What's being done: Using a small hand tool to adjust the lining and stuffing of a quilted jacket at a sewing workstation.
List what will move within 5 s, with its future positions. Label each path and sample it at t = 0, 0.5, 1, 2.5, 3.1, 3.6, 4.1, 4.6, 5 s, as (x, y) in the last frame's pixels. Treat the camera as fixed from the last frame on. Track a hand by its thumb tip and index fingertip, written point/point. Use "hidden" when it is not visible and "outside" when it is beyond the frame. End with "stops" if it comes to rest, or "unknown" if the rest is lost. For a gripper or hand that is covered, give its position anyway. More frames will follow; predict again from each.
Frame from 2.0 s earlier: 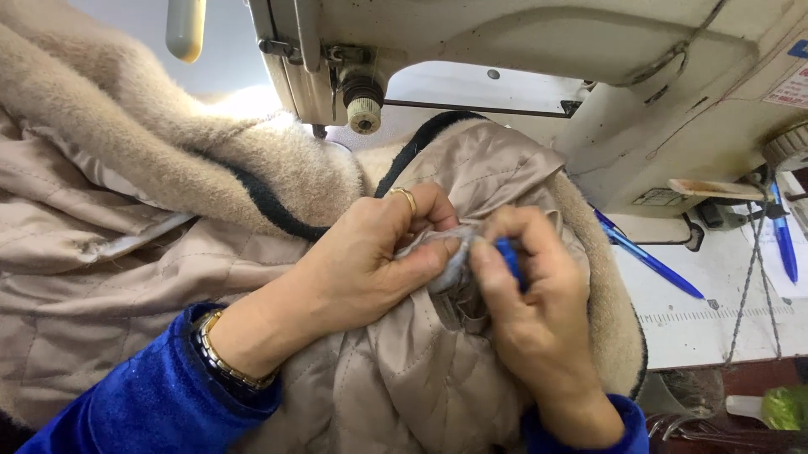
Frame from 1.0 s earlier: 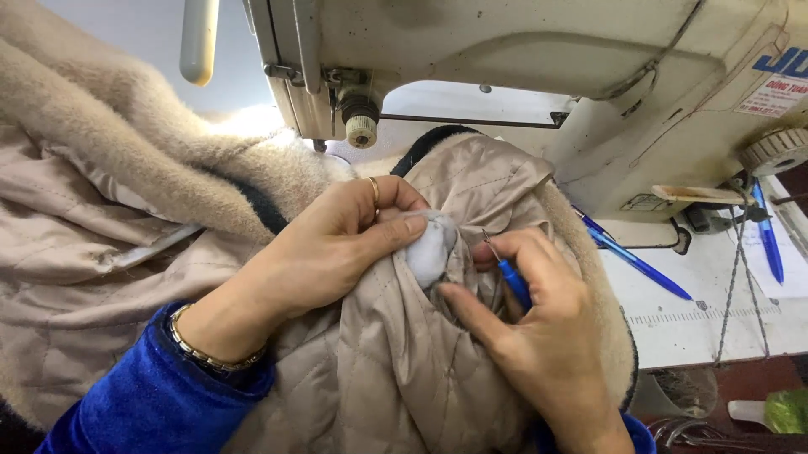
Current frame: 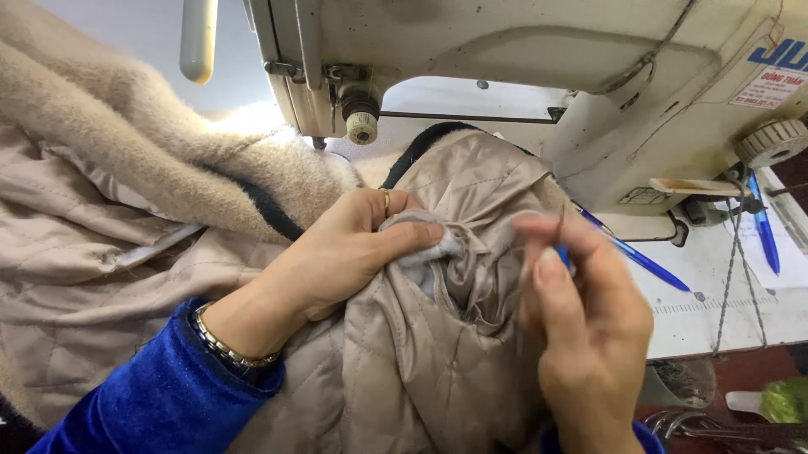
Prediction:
blue-handled seam ripper: (561, 251) (472, 266) (474, 268) (478, 266) (488, 293) (486, 294) stops
left hand: (444, 230)/(435, 244) (437, 210)/(428, 247) (448, 242)/(447, 246) (446, 237)/(447, 243) stops
right hand: (547, 257)/(523, 226) (477, 279)/(462, 240) (472, 275)/(468, 236) (480, 273)/(468, 236) (471, 272)/(466, 238) (471, 272)/(463, 238) (465, 274)/(463, 237) stops

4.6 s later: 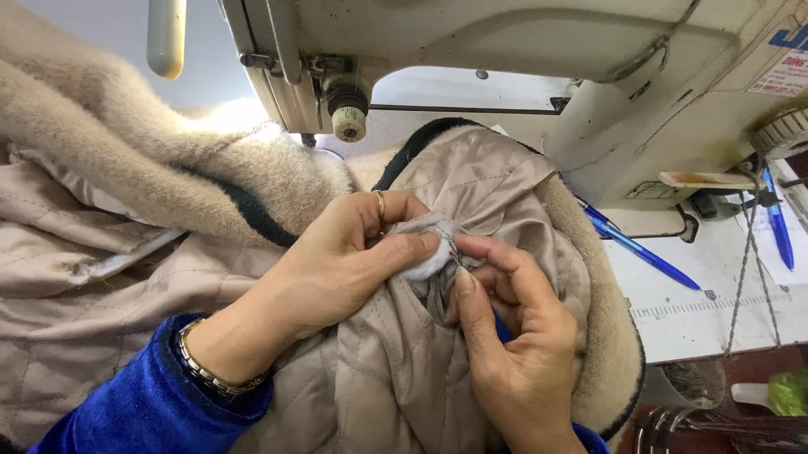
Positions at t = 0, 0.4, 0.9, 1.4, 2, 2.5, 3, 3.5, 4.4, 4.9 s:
blue-handled seam ripper: (482, 300) (480, 299) (475, 301) (469, 276) (489, 262) (516, 291) (521, 275) (483, 288) (487, 304) (486, 303)
left hand: (442, 237)/(437, 252) (440, 237)/(432, 258) (435, 232)/(426, 256) (440, 230)/(437, 258) (449, 240)/(445, 257) (450, 236)/(454, 261) (444, 236)/(444, 256) (441, 235)/(436, 261) stops
right hand: (463, 281)/(457, 241) (460, 279)/(458, 243) (454, 281)/(451, 248) (464, 272)/(462, 247) (496, 273)/(474, 250) (474, 273)/(479, 259) (522, 282)/(493, 254) (480, 289)/(465, 252) (475, 286)/(467, 253) (474, 280)/(463, 254)

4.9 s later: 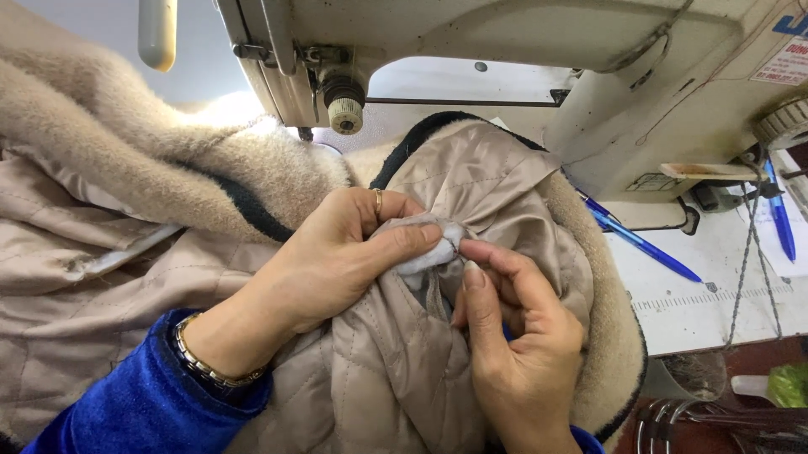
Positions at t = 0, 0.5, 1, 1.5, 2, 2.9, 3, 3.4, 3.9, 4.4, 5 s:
beige quilted fleece jacket: (366, 325) (366, 325) (367, 325) (366, 327) (368, 328) (371, 340) (372, 343) (372, 351) (364, 360) (375, 358) (379, 349)
blue-handled seam ripper: (486, 296) (485, 298) (482, 262) (484, 295) (562, 305) (574, 288) (578, 281) (506, 265) (634, 97) (557, 268) (541, 258)
left hand: (441, 229)/(435, 255) (440, 226)/(432, 257) (443, 226)/(442, 257) (440, 226)/(435, 257) (440, 225)/(439, 258) (446, 235)/(445, 260) (454, 243)/(458, 262) (462, 282)/(450, 282) (452, 286)/(394, 291) (449, 274)/(444, 278) (441, 247)/(449, 265)
right hand: (474, 273)/(463, 247) (472, 280)/(463, 249) (485, 263)/(467, 246) (473, 275)/(476, 247) (592, 295)/(568, 265) (497, 281)/(502, 283) (502, 282)/(518, 292) (451, 275)/(464, 286) (566, 84)/(586, 101) (491, 269)/(500, 277) (483, 253)/(492, 260)

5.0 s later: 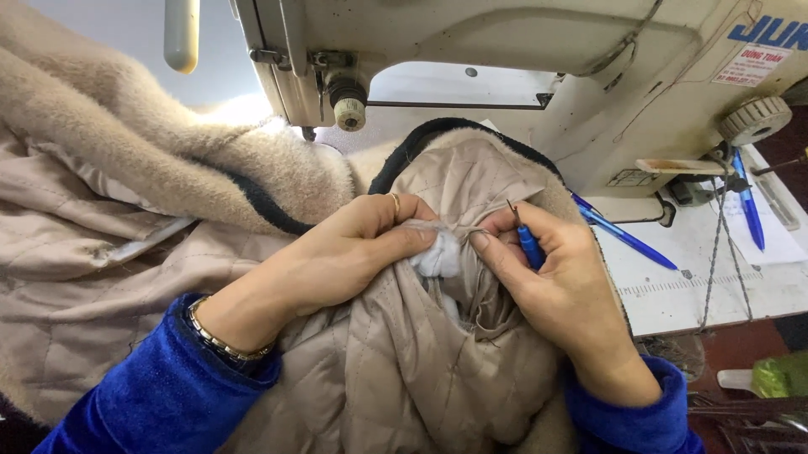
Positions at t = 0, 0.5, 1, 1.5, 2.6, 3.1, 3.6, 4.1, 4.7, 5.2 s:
beige quilted fleece jacket: (381, 328) (392, 343) (390, 342) (404, 363) (404, 371) (400, 278) (384, 307) (374, 307) (375, 309) (379, 283)
blue-handled seam ripper: (528, 242) (521, 251) (554, 278) (501, 317) (537, 294) (522, 153) (497, 175) (546, 248) (480, 185) (471, 179)
left hand: (437, 232)/(445, 249) (445, 251)/(436, 206) (519, 362)/(514, 417) (423, 256)/(444, 264) (439, 291)/(453, 244) (466, 162)/(474, 171) (450, 202)/(439, 220) (431, 198)/(429, 211) (434, 194)/(458, 193) (424, 181)/(423, 192)
right hand: (475, 239)/(484, 246) (472, 248)/(470, 246) (499, 262)/(509, 259) (465, 303)/(462, 297) (487, 291)/(488, 278) (473, 153)/(478, 157) (444, 177)/(459, 173) (464, 257)/(488, 221) (435, 198)/(443, 196) (469, 185)/(449, 154)

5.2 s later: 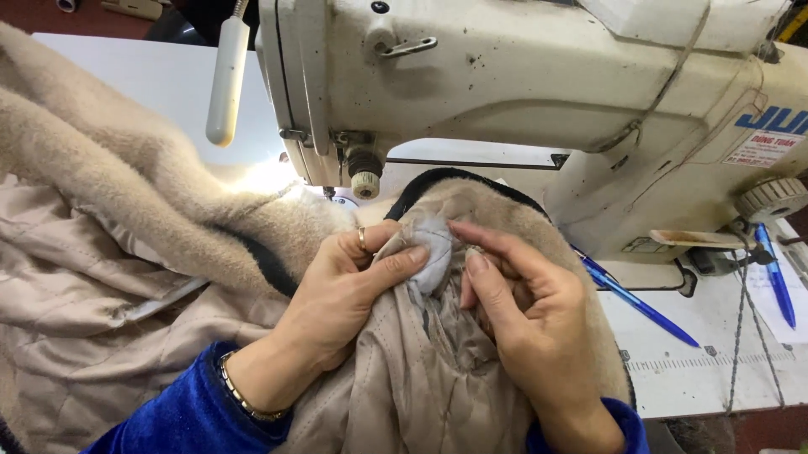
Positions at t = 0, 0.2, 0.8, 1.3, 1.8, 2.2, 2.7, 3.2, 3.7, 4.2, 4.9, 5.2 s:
beige quilted fleece jacket: (376, 353) (376, 350) (382, 365) (382, 367) (374, 360) (375, 359) (376, 361) (371, 362) (368, 365) (377, 370) (386, 370) (386, 369)
blue-handled seam ripper: (472, 253) (467, 255) (485, 265) (485, 270) (454, 271) (473, 298) (473, 300) (471, 308) (466, 311) (468, 301) (459, 264) (490, 248)
left hand: (426, 253)/(424, 264) (428, 259)/(428, 257) (422, 293)/(432, 297) (437, 274)/(433, 302) (413, 243)/(407, 284) (414, 248)/(408, 289) (416, 249)/(409, 292) (413, 246)/(412, 277) (413, 251)/(397, 281) (428, 265)/(445, 281) (442, 285)/(452, 285) (438, 286)/(451, 275)
right hand: (470, 260)/(452, 227) (466, 263)/(453, 229) (451, 254)/(450, 267) (451, 256)/(444, 267) (452, 279)/(441, 249) (448, 283)/(439, 246) (448, 286)/(439, 251) (438, 288)/(437, 251) (436, 289)/(439, 256) (448, 279)/(438, 251) (465, 264)/(446, 262) (487, 255)/(452, 263)

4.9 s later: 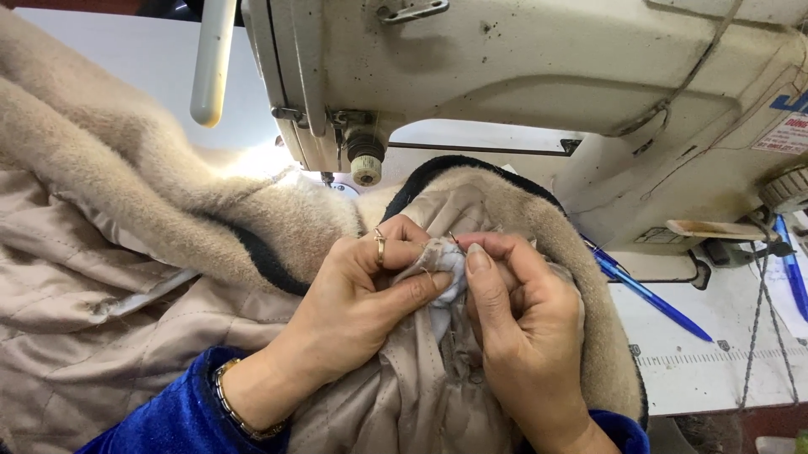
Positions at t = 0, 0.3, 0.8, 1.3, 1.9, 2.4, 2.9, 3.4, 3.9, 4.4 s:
beige quilted fleece jacket: (391, 370) (391, 368) (378, 360) (381, 355) (381, 357) (380, 357) (385, 362) (380, 365) (375, 369) (373, 368)
blue-handled seam ripper: (470, 256) (504, 239) (470, 262) (488, 297) (490, 295) (490, 295) (542, 229) (505, 244) (497, 288) (498, 287)
left hand: (451, 279)/(462, 279) (447, 279)/(461, 268) (431, 263)/(441, 265) (432, 263)/(445, 263) (432, 265)/(445, 261) (436, 266)/(445, 266) (440, 278)/(450, 275) (428, 276)/(429, 279) (421, 278)/(414, 285) (430, 275)/(434, 264)
right hand: (476, 256)/(455, 254) (501, 246)/(461, 255) (472, 268)/(459, 239) (471, 273)/(458, 244) (472, 271)/(457, 245) (473, 272)/(455, 243) (542, 242)/(509, 230) (502, 252)/(476, 243) (459, 278)/(457, 279) (458, 277)/(456, 266)

